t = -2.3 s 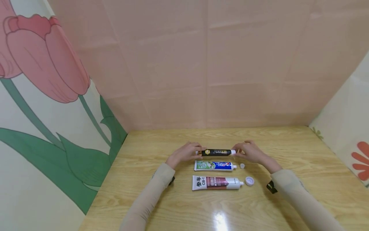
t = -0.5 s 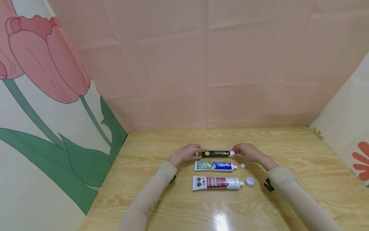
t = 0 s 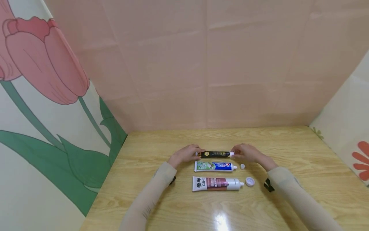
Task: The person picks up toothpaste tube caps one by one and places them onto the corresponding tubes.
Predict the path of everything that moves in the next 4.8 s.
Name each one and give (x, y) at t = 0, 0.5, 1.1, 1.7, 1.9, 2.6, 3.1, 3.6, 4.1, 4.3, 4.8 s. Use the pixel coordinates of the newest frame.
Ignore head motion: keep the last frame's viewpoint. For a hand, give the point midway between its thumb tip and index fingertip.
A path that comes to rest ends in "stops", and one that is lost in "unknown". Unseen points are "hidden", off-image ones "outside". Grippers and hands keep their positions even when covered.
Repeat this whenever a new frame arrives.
left hand: (210, 155) (211, 155) (212, 155) (214, 160) (214, 161) (216, 166) (217, 167) stops
right hand: (238, 156) (238, 155) (240, 153) (247, 157) (249, 159) (250, 166) stops

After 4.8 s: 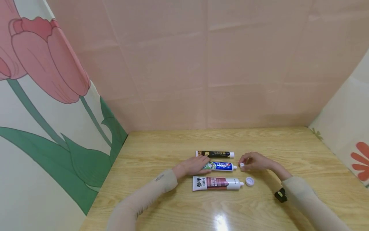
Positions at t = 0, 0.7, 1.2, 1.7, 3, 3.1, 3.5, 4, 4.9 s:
blue and green toothpaste tube: (215, 166) (215, 164) (213, 159) (211, 154) (211, 148) (210, 148) (210, 147) (210, 147) (212, 149)
small white toothpaste cap: (242, 165) (240, 159) (238, 154) (238, 152) (239, 145) (239, 145) (237, 144) (235, 145) (235, 148)
left hand: (218, 166) (216, 163) (213, 159) (210, 156) (212, 152) (212, 152) (211, 151) (212, 152) (214, 153)
right hand: (248, 168) (246, 160) (244, 156) (244, 152) (246, 146) (246, 146) (244, 145) (243, 146) (243, 149)

